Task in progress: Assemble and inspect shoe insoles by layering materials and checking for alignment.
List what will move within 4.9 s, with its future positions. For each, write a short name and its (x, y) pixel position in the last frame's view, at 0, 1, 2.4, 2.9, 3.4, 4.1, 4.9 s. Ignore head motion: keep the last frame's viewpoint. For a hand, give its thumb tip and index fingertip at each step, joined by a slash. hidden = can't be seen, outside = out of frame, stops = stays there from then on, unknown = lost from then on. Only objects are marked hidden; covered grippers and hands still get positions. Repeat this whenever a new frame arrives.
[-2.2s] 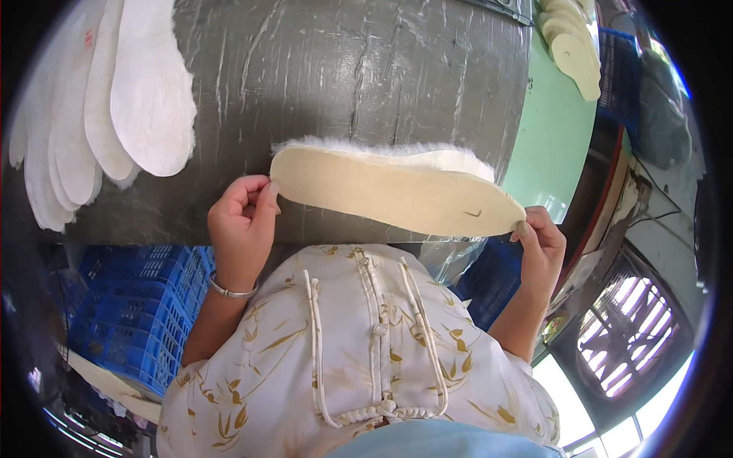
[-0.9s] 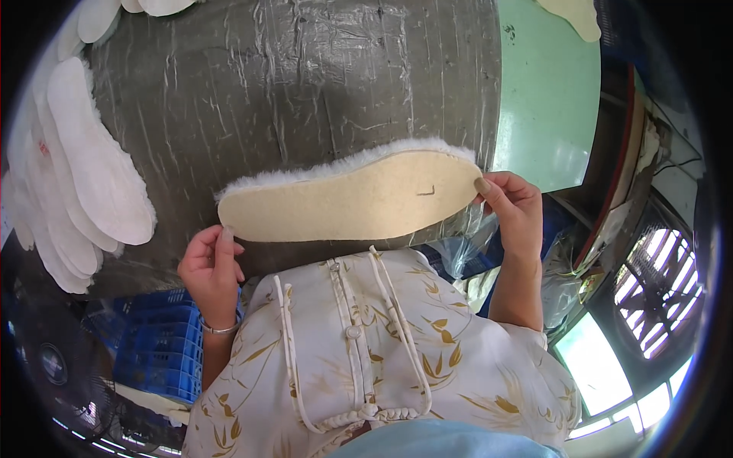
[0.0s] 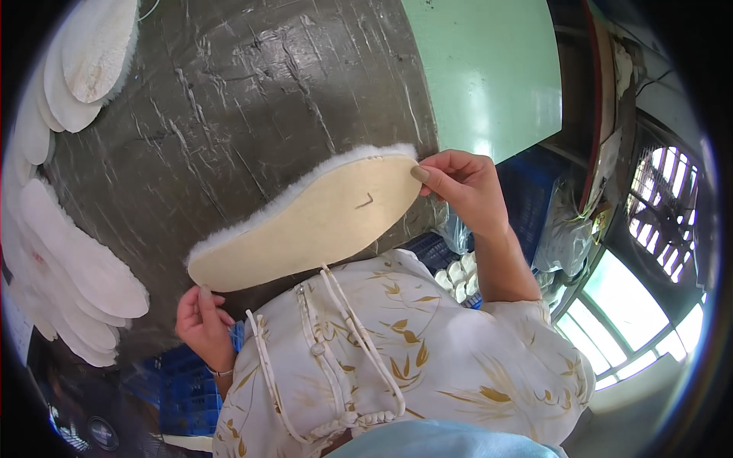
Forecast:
beige flat insole marked L: (307, 224) (320, 210) (342, 411) (292, 298) (321, 207) (261, 252) (218, 244)
white fleece insole: (293, 191) (329, 236) (353, 373) (304, 281) (325, 204) (275, 246) (232, 232)
left hand: (202, 289)/(205, 285) (330, 259)/(317, 235) (297, 375)/(324, 418) (277, 314)/(220, 322) (250, 265)/(237, 253) (250, 267)/(221, 251) (205, 254)/(189, 233)
right hand: (417, 171)/(416, 172) (413, 154)/(416, 159) (416, 380)/(412, 435) (413, 245)/(396, 263) (423, 174)/(411, 161) (286, 258)/(278, 248) (229, 256)/(230, 245)

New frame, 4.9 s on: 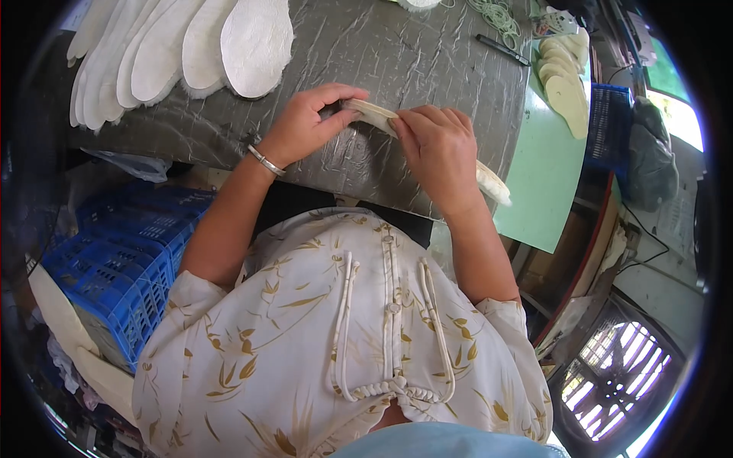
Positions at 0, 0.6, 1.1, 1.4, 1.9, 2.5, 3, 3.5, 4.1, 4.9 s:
beige flat insole marked L: (387, 116) (407, 122) (430, 130) (379, 132) (379, 127) (447, 131) (510, 120) (555, 110) (573, 118) (573, 118)
white fleece insole: (385, 125) (479, 89) (417, 137) (370, 144) (372, 142) (429, 151) (500, 133) hidden hidden hidden
white fleece insole: (257, 37) (257, 37) (257, 37) (257, 37) (257, 37) (257, 37) (257, 37) (257, 37) (265, 2) hidden
left hand: (354, 117)/(365, 96) (444, 98)/(454, 75) (394, 130)/(423, 114) (352, 156)/(352, 115) (298, 139)/(311, 117) (357, 133)/(360, 115) (384, 118)/(381, 107) (261, 107)/(238, 86) (246, 59)/(228, 58) (260, 68)/(248, 49)
right hand: (398, 124)/(402, 120) (518, 111)/(511, 85) (466, 146)/(477, 119) (443, 152)/(444, 141) (456, 153)/(456, 140) (438, 156)/(449, 132) (514, 152)/(514, 131) (571, 108)/(576, 100) (283, 74)/(286, 60) unknown

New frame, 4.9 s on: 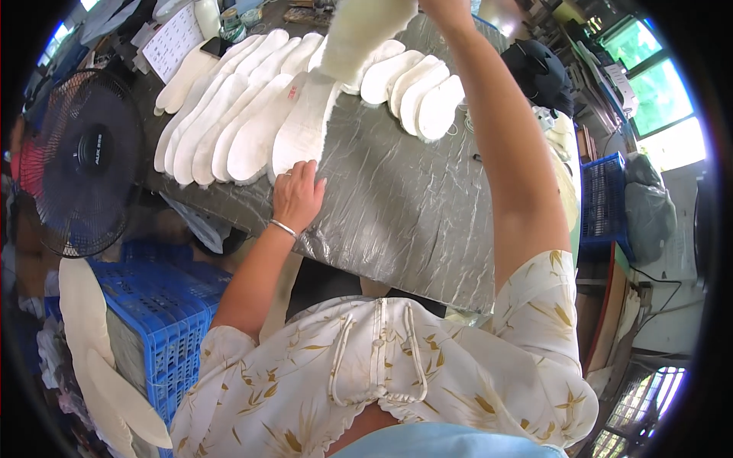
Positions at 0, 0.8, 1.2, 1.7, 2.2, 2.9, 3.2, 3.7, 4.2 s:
white fleece insole: (366, 32) (424, 208) (422, 221) (418, 219) (416, 244) stops
beige flat insole marked L: (126, 401) (126, 401) (126, 401) (126, 401) (126, 401) (126, 401) (124, 397) (109, 393) (99, 373)
left hand: (324, 181)/(317, 164) (306, 166)/(307, 152) (304, 177)/(306, 168) (348, 180)/(342, 161) (347, 214)/(343, 204) (150, 376)/(139, 382) (163, 415)/(150, 418) (92, 393)/(93, 396) (74, 370)/(75, 375)
right hand: outside (471, 269)/(470, 259) (467, 274)/(464, 272) (467, 266)/(463, 269) (484, 259)/(480, 265) (524, 210)/(520, 203) (498, 194)/(493, 187) (488, 205)/(483, 198) (347, 235)/(338, 219)

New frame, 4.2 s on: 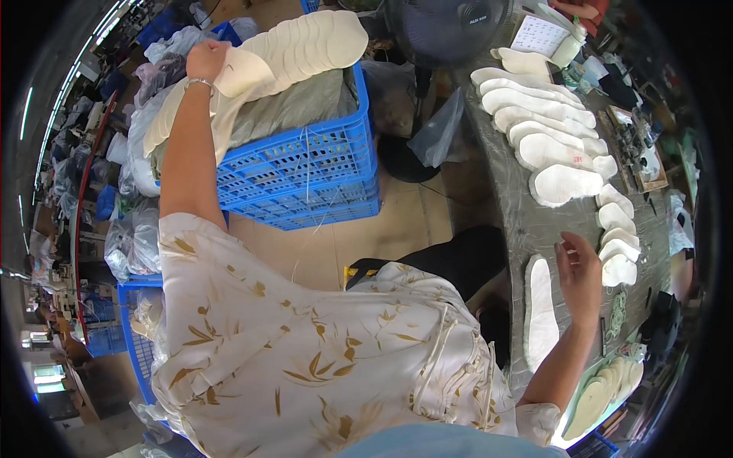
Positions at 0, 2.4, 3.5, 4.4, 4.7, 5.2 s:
beige flat insole marked L: (235, 82) (606, 194) (552, 317) (544, 313) stops
left hand: (230, 50)/(221, 54) (481, 135)/(491, 127) (523, 268)/(519, 267) (521, 269)/(517, 267) (519, 269)/(515, 267) (513, 266)/(510, 264)
right hand: (562, 251)/(565, 238) (663, 272)/(669, 260) (554, 398)/(547, 402) (549, 399)/(544, 401) stops

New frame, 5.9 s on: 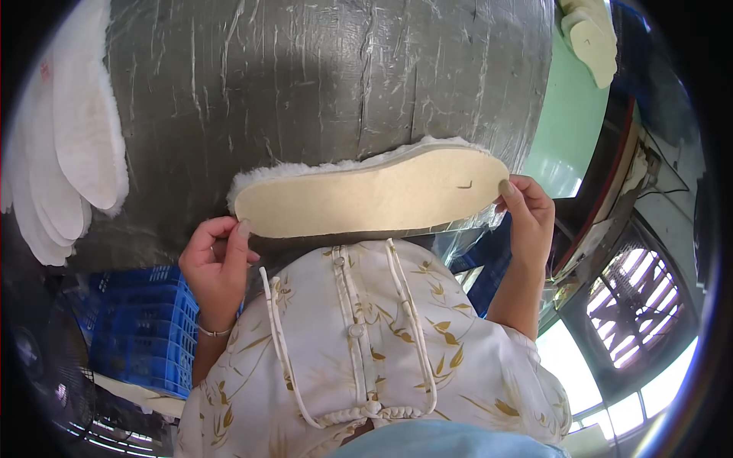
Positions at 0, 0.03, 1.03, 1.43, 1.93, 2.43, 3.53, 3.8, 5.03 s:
white fleece insole: (361, 163) (361, 163) (361, 163) (361, 163) (361, 163) (361, 163) (425, 288) (373, 315) outside
beige flat insole marked L: (372, 197) (373, 197) (375, 197) (372, 194) (370, 192) (365, 185) (462, 289) (408, 340) hidden
left hand: (243, 225)/(239, 223) (243, 226)/(239, 223) (226, 227)/(224, 227) (223, 227)/(220, 226) (220, 224)/(216, 224) (210, 216)/(205, 215) (431, 308)/(462, 288) (377, 354)/(392, 327) unknown
right hand: (505, 184)/(499, 182) (505, 185)/(499, 182) (484, 187)/(481, 181) (480, 185)/(478, 183) (476, 182)/(472, 182) (470, 177)/(465, 177) (490, 274)/(502, 262) (457, 313)/(464, 337) unknown

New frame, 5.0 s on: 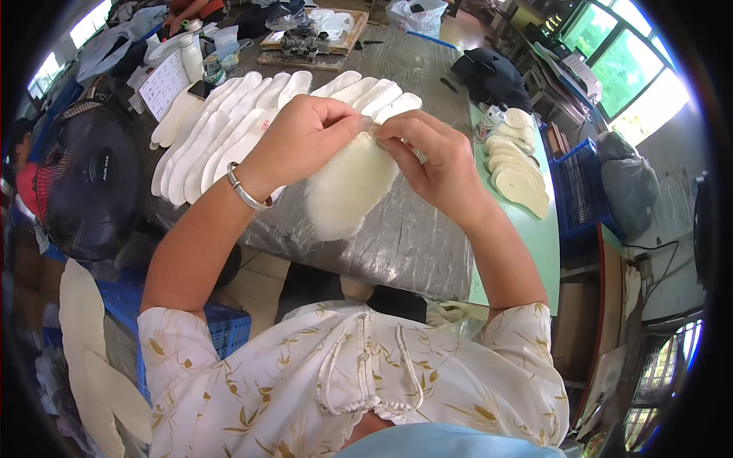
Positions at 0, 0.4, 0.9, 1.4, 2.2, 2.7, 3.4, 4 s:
white fleece insole: (349, 183) (363, 181) (366, 181) (381, 189) (390, 186) (366, 226) (375, 239) (350, 235)
beige flat insole marked L: (369, 133) (380, 132) (374, 136) (379, 143) (398, 168) (371, 214) (376, 228) (351, 228)
left hand: (358, 125)/(358, 132) (377, 144)/(382, 136) (362, 147)/(370, 139) (358, 150)/(371, 141) (364, 176)/(389, 160) (353, 229)/(362, 201) (337, 234)/(336, 208) (337, 237)/(343, 226)
right hand: (386, 145)/(386, 136) (397, 140)/(400, 132) (391, 159)/(397, 137) (397, 161)/(390, 149) (424, 185)/(422, 176) (413, 234)/(411, 226) (432, 255)/(428, 249) (361, 241)/(364, 228)

